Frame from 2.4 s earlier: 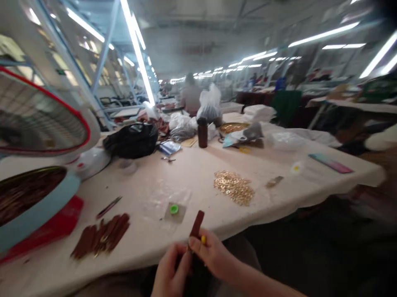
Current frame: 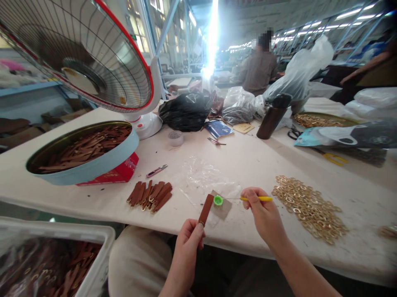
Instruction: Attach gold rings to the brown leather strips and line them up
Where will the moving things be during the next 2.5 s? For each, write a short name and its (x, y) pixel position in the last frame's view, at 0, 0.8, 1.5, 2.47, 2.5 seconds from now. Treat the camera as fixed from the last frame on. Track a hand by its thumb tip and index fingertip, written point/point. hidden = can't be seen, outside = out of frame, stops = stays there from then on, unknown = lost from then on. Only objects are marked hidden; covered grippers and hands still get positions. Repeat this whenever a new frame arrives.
yellow-handled pick tool: (259, 199) (331, 271) (264, 273) (256, 257) (256, 258)
brown leather strip: (205, 211) (230, 234) (247, 251) (208, 225) (206, 224)
left hand: (202, 222)/(202, 233) (222, 252)/(219, 264) (235, 273)/(229, 279) (205, 247)/(203, 252) (203, 246)/(201, 250)
right hand: (249, 191)/(245, 199) (306, 244)/(296, 269) (239, 272)/(237, 272) (236, 250)/(228, 250) (235, 250)/(229, 251)

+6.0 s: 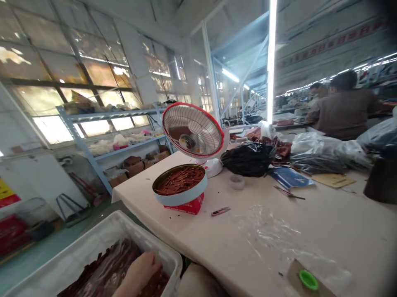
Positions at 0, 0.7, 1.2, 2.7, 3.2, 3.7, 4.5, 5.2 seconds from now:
brown leather strip: hidden hidden (237, 209) hidden hidden outside outside outside

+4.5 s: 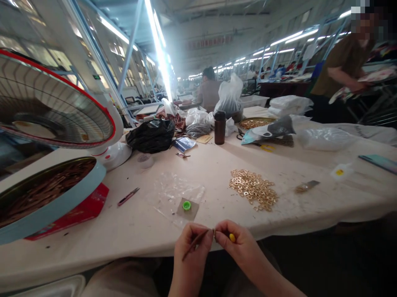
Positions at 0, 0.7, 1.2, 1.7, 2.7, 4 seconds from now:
yellow-handled pick tool: (232, 238) (231, 243) (223, 243) (223, 247) (221, 257) (213, 248)
brown leather strip: (195, 243) (202, 248) (206, 245) (205, 243) (203, 240) (204, 231)
small gold ring: (214, 231) (214, 235) (209, 235) (203, 238) hidden hidden
left hand: (210, 232)/(207, 238) (210, 241)/(211, 242) unknown
right hand: (214, 233)/(217, 241) (213, 240)/(217, 245) (209, 241)/(213, 242) (208, 248)/(207, 249) (203, 251)/(205, 251) (197, 239)/(197, 246)

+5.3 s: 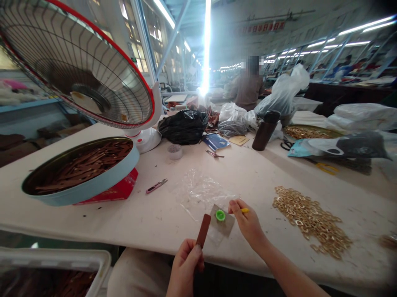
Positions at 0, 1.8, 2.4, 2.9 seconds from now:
yellow-handled pick tool: (243, 210) hidden hidden (248, 269)
brown leather strip: (203, 231) hidden hidden (238, 251)

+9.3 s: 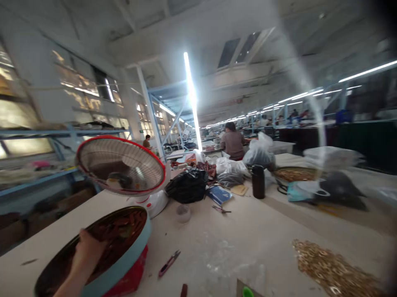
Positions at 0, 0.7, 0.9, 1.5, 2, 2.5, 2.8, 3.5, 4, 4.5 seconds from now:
handful of brown leather strips: (134, 250) (224, 290) outside outside outside outside outside outside outside outside

